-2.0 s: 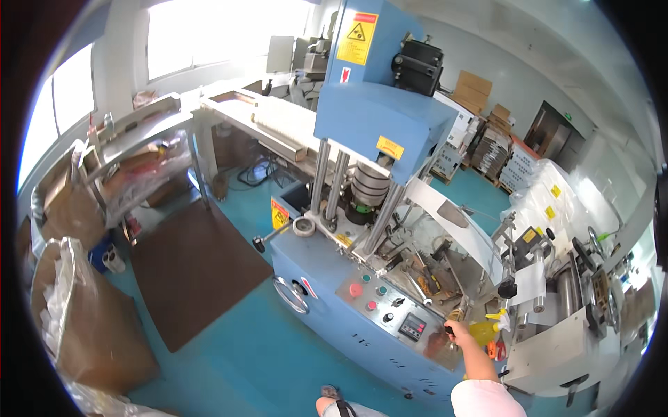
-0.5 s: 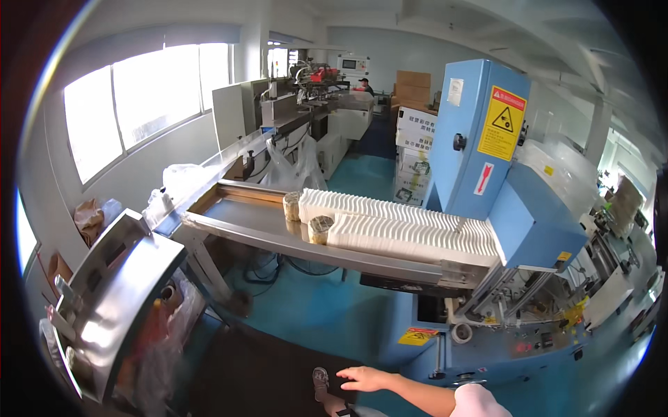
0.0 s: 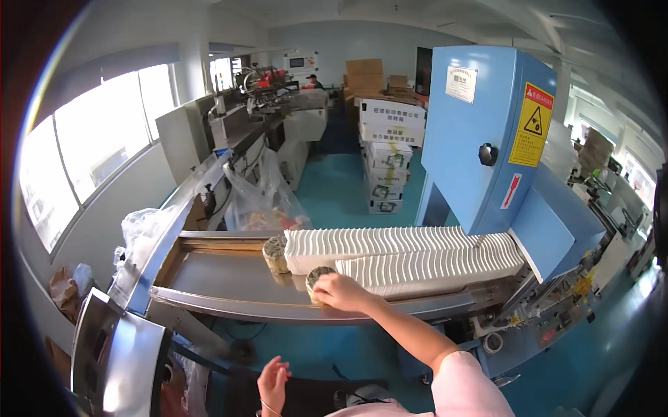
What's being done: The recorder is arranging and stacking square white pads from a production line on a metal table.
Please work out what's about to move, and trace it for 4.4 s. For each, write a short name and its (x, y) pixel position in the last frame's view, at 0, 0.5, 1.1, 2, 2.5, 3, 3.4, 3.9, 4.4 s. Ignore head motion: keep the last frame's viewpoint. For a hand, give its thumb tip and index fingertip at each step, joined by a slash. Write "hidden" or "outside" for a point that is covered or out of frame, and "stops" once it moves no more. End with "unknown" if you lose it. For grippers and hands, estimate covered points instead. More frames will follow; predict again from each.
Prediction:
long stack of white pads: (350, 244) (350, 244) (356, 244) (328, 247) (206, 257) (122, 388) (121, 391) (124, 388) (125, 382)
tape-wrapped cylindrical weight: (277, 254) (277, 254) (269, 249) (252, 263) stops
left hand: (285, 369)/(283, 358) (270, 254)/(262, 244) (295, 241)/(297, 245) (293, 251)/(292, 243) (184, 284)/(176, 270) outside unknown
right hand: (318, 296)/(320, 293) (367, 237)/(371, 241) (438, 232)/(438, 235) (387, 246)/(392, 231) (279, 235)/(277, 208) (140, 359)/(129, 342) (133, 337)/(140, 339) (139, 335)/(141, 335) (137, 333)/(142, 337)

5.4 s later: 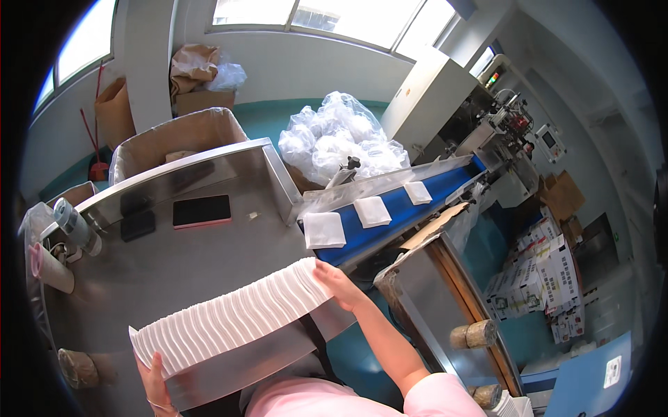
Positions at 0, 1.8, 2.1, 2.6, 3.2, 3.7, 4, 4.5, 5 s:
long stack of white pads: (230, 320) (235, 314) (236, 313) (238, 313) (243, 308) (248, 305) (251, 303) stops
small bundle of white pads: hidden hidden (322, 248) (435, 183) (435, 183) (435, 183) (435, 183) hidden hidden
small bundle of white pads: hidden hidden hidden (314, 260) (410, 192) (410, 192) (410, 192) (410, 192) hidden
small bundle of white pads: hidden hidden hidden hidden (325, 244) (382, 205) stops
small bundle of white pads: hidden hidden hidden hidden hidden (320, 256) (343, 222) stops
right hand: (320, 265)/(310, 264) (308, 276)/(301, 272) (336, 254)/(320, 254) (330, 254)/(319, 252) (338, 253)/(328, 252) (332, 257)/(327, 253) (310, 278)/(305, 270) (307, 276)/(301, 267) (313, 270)/(307, 259)

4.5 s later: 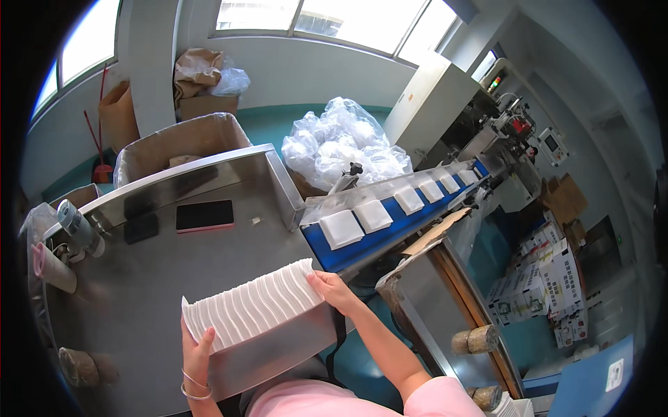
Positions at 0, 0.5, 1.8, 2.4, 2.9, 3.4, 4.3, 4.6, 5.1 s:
long stack of white pads: (253, 306) (255, 305) (263, 300) (267, 298) (267, 297) (267, 295) (272, 294) stops
left hand: (214, 330)/(195, 306) (220, 329)/(199, 304) (239, 322)/(214, 296) (246, 321)/(223, 296) (253, 320)/(225, 293) unknown
right hand: (309, 281)/(303, 273) (315, 276)/(310, 264) (315, 276)/(307, 270) (322, 270)/(315, 264) (311, 280)/(302, 277) (314, 275)/(312, 273) (314, 274)/(305, 271) (310, 281)/(303, 273) (304, 279)/(298, 280)

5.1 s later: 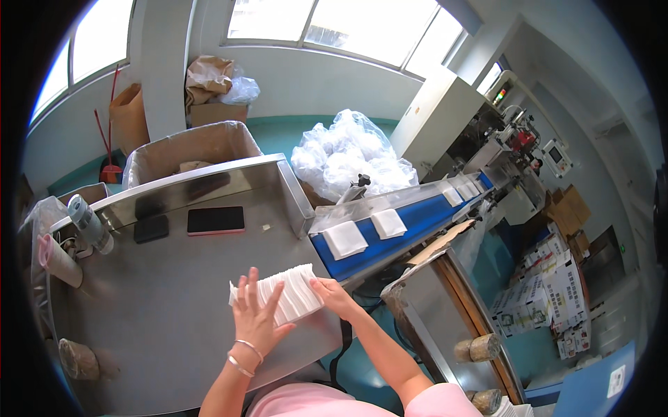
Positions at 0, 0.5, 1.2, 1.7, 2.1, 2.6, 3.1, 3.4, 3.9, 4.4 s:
small bundle of white pads: hidden hidden hidden hidden hidden (337, 256) (390, 228) stops
small bundle of white pads: hidden hidden hidden hidden hidden hidden (314, 280) (331, 243) stops
small bundle of white pads: hidden hidden hidden hidden hidden hidden hidden hidden (326, 272) (319, 258)
left hand: (293, 325)/(282, 281) (306, 320)/(310, 284) (313, 320)/(316, 283) (316, 317)/(315, 280) (317, 314)/(313, 278) (318, 317)/(314, 284) (317, 319)/(310, 283) (314, 326)/(293, 282) (308, 325)/(303, 292) (310, 324)/(305, 291)
right hand: (310, 284)/(303, 285) (338, 266)/(329, 265) (318, 280)/(312, 270) (315, 286)/(310, 282) (319, 280)/(321, 268) (343, 269)/(337, 266) (326, 275)/(319, 269) (301, 298)/(298, 289) (338, 276)/(333, 271) (334, 269)/(327, 266)

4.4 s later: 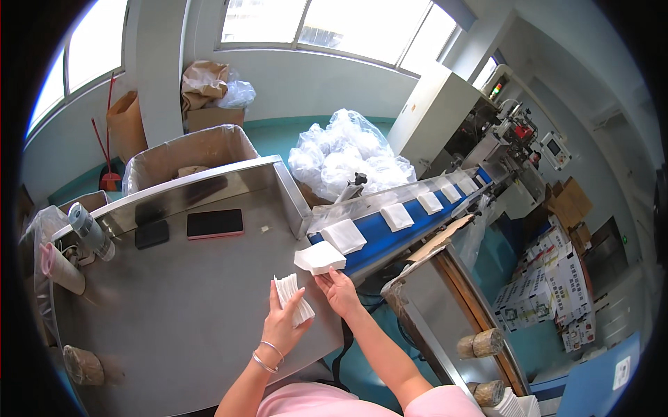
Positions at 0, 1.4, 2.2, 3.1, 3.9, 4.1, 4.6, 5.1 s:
long stack of white pads: (293, 298) (295, 297) (302, 309) (292, 302) (350, 237) stops
left hand: (312, 323)/(306, 291) (316, 327)/(304, 291) (294, 320)/(257, 282) (288, 323)/(266, 279) (285, 323)/(285, 308) (284, 325)/(285, 311) (292, 331)/(294, 319) (397, 376)/(403, 362)
right hand: (335, 268)/(328, 266) (307, 293)/(300, 286) (311, 317)/(308, 298) (303, 315)/(316, 271) (333, 263)/(338, 258) (314, 356)/(312, 351) (363, 397)/(363, 390) (517, 387)/(523, 380)

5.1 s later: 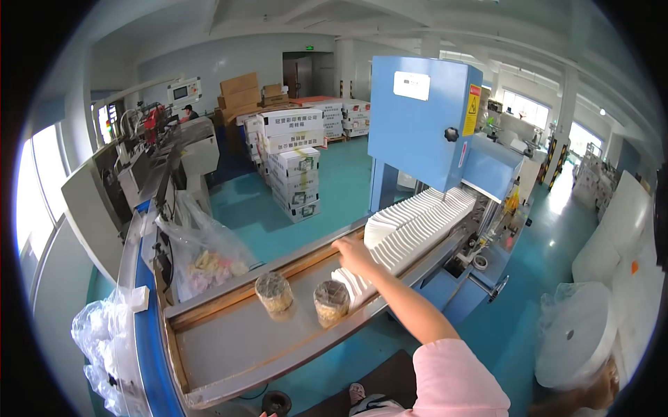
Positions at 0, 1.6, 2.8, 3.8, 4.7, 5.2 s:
tape-wrapped cylindrical weight: (274, 295) (363, 237) (369, 237) stops
left hand: outside/(267, 415) (338, 276)/(333, 269) unknown
right hand: (347, 255)/(340, 246) (362, 243)/(370, 228) (442, 225)/(447, 227) (441, 224)/(447, 227) (422, 244)/(430, 219) (424, 243)/(428, 216)

